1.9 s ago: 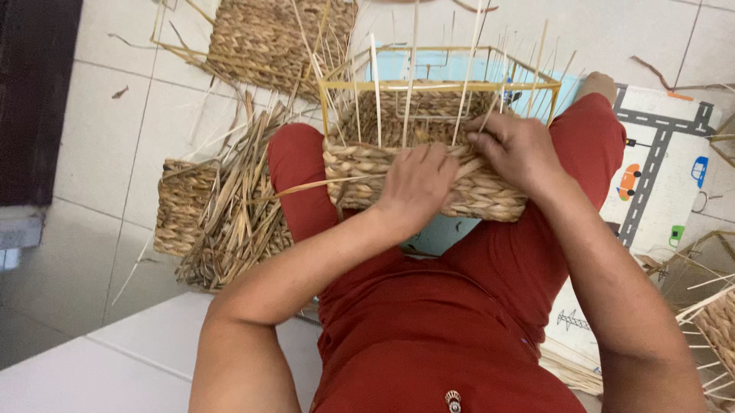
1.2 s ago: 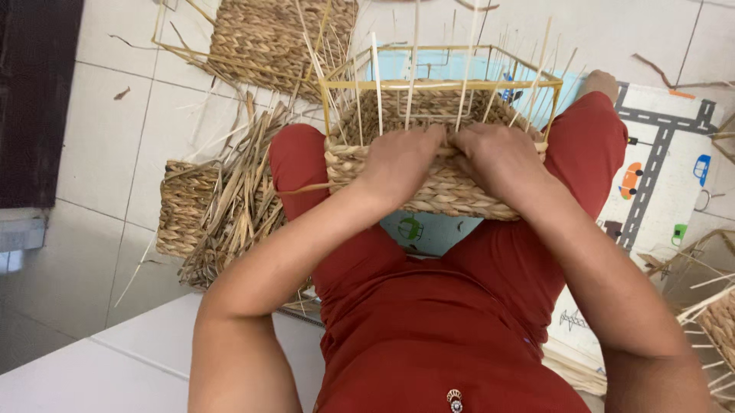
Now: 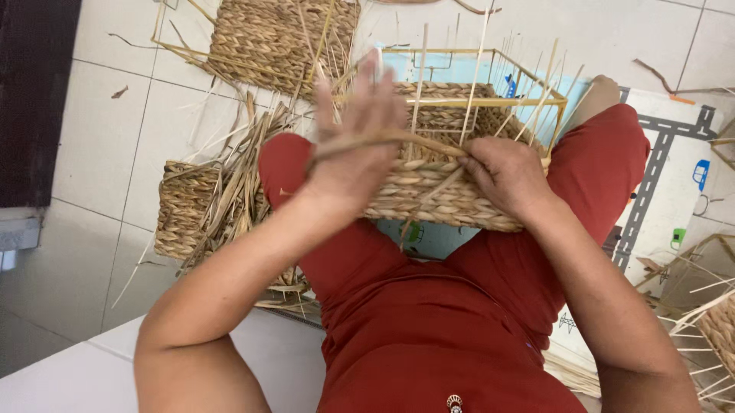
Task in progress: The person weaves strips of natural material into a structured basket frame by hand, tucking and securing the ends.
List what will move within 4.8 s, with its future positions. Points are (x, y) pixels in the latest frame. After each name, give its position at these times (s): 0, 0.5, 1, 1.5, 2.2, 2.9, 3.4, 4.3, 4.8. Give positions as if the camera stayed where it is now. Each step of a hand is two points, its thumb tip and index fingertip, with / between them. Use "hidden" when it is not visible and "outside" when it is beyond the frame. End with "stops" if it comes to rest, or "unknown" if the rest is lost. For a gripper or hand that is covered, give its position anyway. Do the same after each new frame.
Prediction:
thin dried fiber strip: (419, 140) (448, 194) (363, 136) (343, 182) (429, 146) (369, 115) (488, 216) (467, 139) (430, 138)
brown dried fiber strip: (379, 138) (366, 158) (336, 218) (326, 213) (320, 203) (314, 192) (314, 214) stops
left hand: (373, 108)/(384, 91) (471, 155)/(467, 162) (448, 185)/(462, 159) (443, 157)/(441, 152) (427, 147)/(429, 141) (438, 156)/(438, 149) (433, 132)/(426, 134) (420, 153)/(424, 149) (425, 142)/(416, 145)
right hand: (461, 160)/(466, 157) (471, 168)/(475, 156) (460, 158)/(456, 153) (467, 143)/(465, 132) (443, 162)/(452, 152) (457, 150)/(458, 149) (458, 145)/(459, 142) (457, 138)/(458, 139) (466, 134)/(473, 132)

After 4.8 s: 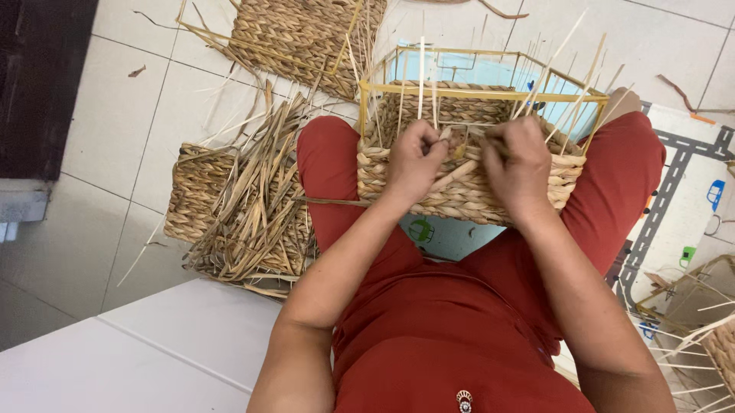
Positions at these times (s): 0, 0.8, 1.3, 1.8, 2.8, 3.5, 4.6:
woven basket with gold wire frame: (478, 143) (477, 145) (469, 148) (457, 146) (476, 151) stops
thin dried fiber strip: (450, 140) (382, 163) (364, 177) (349, 173) stops
long tan dried fiber strip: hidden hidden hidden hidden (284, 140) (458, 134) (345, 224)
left hand: (446, 143)/(437, 146) (363, 149)/(369, 145) (294, 182)/(298, 178) (242, 191)/(241, 190) (279, 162)/(277, 160) (249, 199)/(224, 170) (453, 149)/(448, 138)
right hand: (489, 138)/(496, 136) (465, 143)/(467, 139) (474, 146)/(486, 147) (477, 144)/(490, 151) (410, 186)/(409, 181) (620, 102)/(622, 106) (466, 149)/(470, 151)

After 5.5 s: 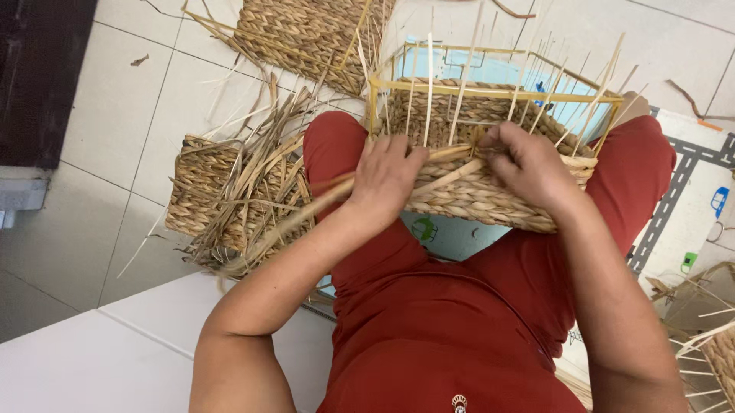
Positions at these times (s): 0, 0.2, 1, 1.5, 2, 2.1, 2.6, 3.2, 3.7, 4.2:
brown dried fiber strip: (351, 199) (351, 199) (339, 92) (411, 118) (344, 127) (338, 131) (349, 111) (362, 177) (399, 219) hidden
long tan dried fiber strip: (327, 200) (342, 193) (423, 169) (390, 219) (418, 200) (441, 174) (303, 164) (337, 116) (339, 152) (318, 176)
left hand: (407, 165)/(420, 155) (444, 176)/(447, 165) (397, 126)/(397, 126) (448, 134)/(459, 143) (414, 157)/(417, 155) (432, 189)/(420, 171) (418, 158)/(413, 144) (373, 236)/(386, 208) (454, 135)/(444, 145) (431, 177)/(429, 152)
right hand: (490, 157)/(486, 147) (493, 159)/(485, 152) (456, 154)/(466, 153) (471, 157)/(471, 150) (457, 151)/(454, 142) (460, 150)/(454, 146) (462, 136)/(470, 132) (444, 146)/(456, 142) (454, 163)/(461, 158) (433, 162)/(436, 155)

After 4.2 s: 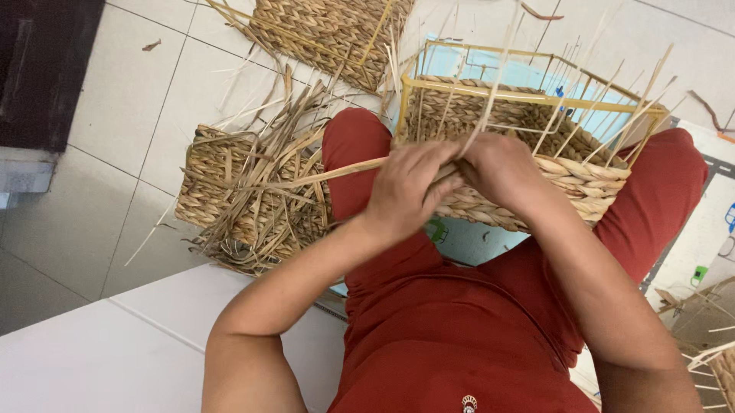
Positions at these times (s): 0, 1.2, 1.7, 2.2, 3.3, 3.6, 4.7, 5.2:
woven basket with gold wire frame: (523, 142) (532, 147) (531, 147) (524, 150) (531, 149) (529, 149) (535, 150) (538, 152)
brown dried fiber strip: hidden (422, 138) (395, 142) (348, 136) (341, 157) (406, 164) hidden (389, 119)
long tan dried fiber strip: (339, 172) (298, 181) (406, 218) (382, 218) (354, 74) (371, 110) (335, 147) (378, 149)
left hand: (455, 179)/(455, 153) (408, 130)/(410, 128) (452, 136)/(456, 130) (422, 165)/(420, 136) (410, 153)/(419, 146) (415, 114)/(417, 122) (401, 145)/(403, 142) (373, 103)/(363, 87)
right hand: (455, 164)/(459, 157) (437, 152)/(447, 150) (458, 154)/(462, 148) (445, 161)/(436, 148) (434, 141)/(440, 136) (437, 152)/(437, 143) (438, 133)/(443, 138) (418, 146)/(422, 143)

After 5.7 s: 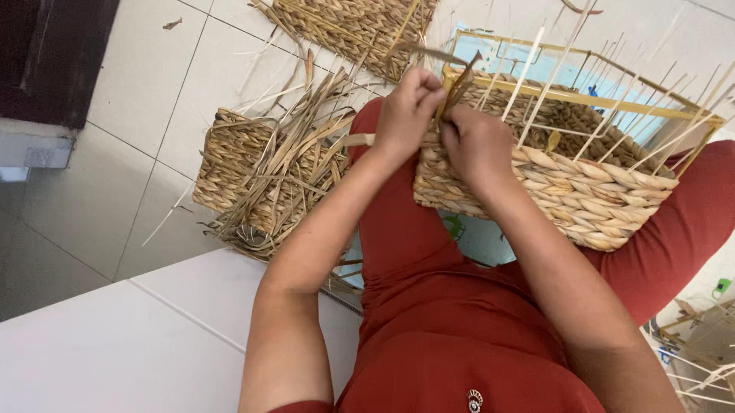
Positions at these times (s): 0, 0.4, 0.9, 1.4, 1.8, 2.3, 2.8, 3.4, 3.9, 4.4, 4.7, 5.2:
woven basket with gold wire frame: (558, 147) (557, 145) (554, 138) (560, 148) (564, 155) (562, 150) (551, 148) (558, 148) (554, 140) (542, 146) stops
brown dried fiber strip: (431, 54) (416, 113) (385, 112) (440, 200) (440, 251) (457, 241) (439, 240) (511, 242) (527, 117) (480, 173) (504, 185) (504, 185)
long tan dried fiber strip: (356, 140) (413, 144) (402, 141) (389, 145) (398, 98) (420, 99) (457, 172) (489, 201) (491, 211) (489, 198) (505, 209) (516, 233)
left hand: (437, 95)/(432, 90) (411, 106)/(416, 99) (341, 85)/(354, 91) (424, 160)/(420, 149) (437, 142)/(437, 135) (436, 140)/(448, 142) (424, 168)/(434, 154) (457, 152)/(456, 144) (455, 142)/(451, 146) (448, 134)/(451, 130) (303, 115)/(307, 116) (321, 154)/(324, 162)
right hand: (447, 118)/(445, 121) (440, 132)/(442, 126) (444, 128)/(446, 118) (448, 147)/(445, 148) (453, 191)/(451, 187) (465, 146)/(449, 129) (505, 214)/(464, 176) (502, 192)/(490, 169) (484, 158)/(494, 119) (496, 189)/(501, 183) (523, 280)/(524, 267) (624, 285)/(631, 258)

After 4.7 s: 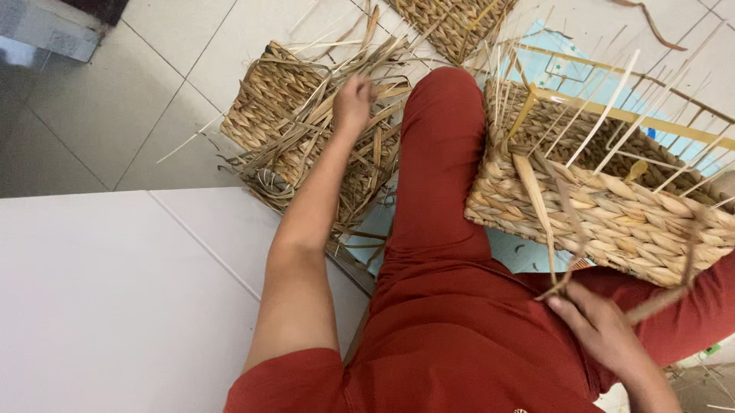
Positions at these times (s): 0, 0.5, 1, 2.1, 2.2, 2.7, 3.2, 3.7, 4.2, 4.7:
woven basket with gold wire frame: (609, 178) (609, 178) (609, 178) (624, 170) (625, 170) (622, 174) (618, 178) (622, 175) (620, 176) (609, 179)
brown dried fiber strip: (568, 206) (568, 206) (568, 206) (555, 157) hidden hidden hidden hidden hidden hidden
long tan dried fiber strip: (546, 229) (550, 256) hidden (541, 275) (538, 276) (541, 279) (612, 136) (636, 186) (566, 180) (663, 216)
wide yellowish dried fiber strip: hidden (371, 122) (468, 170) (698, 238) (692, 225) (696, 228) (731, 261) (719, 329) (611, 254) (641, 313)
left hand: (367, 86)/(370, 88) (372, 130)/(372, 139) (449, 165)/(449, 155) (523, 156)/(519, 152) (518, 167)/(515, 162) (530, 136)/(538, 121) (540, 151)/(535, 150) (550, 147)/(545, 147) (548, 145)/(545, 141) (559, 160)/(561, 156)
right hand: (553, 302)/(554, 290) (653, 331)/(666, 307) (507, 176)/(500, 165) (562, 176)/(565, 168) (538, 159)/(544, 144) (552, 169)/(562, 164) (604, 153)/(604, 149) (552, 186)/(542, 197) (608, 203)/(620, 198) (546, 200)/(561, 190)

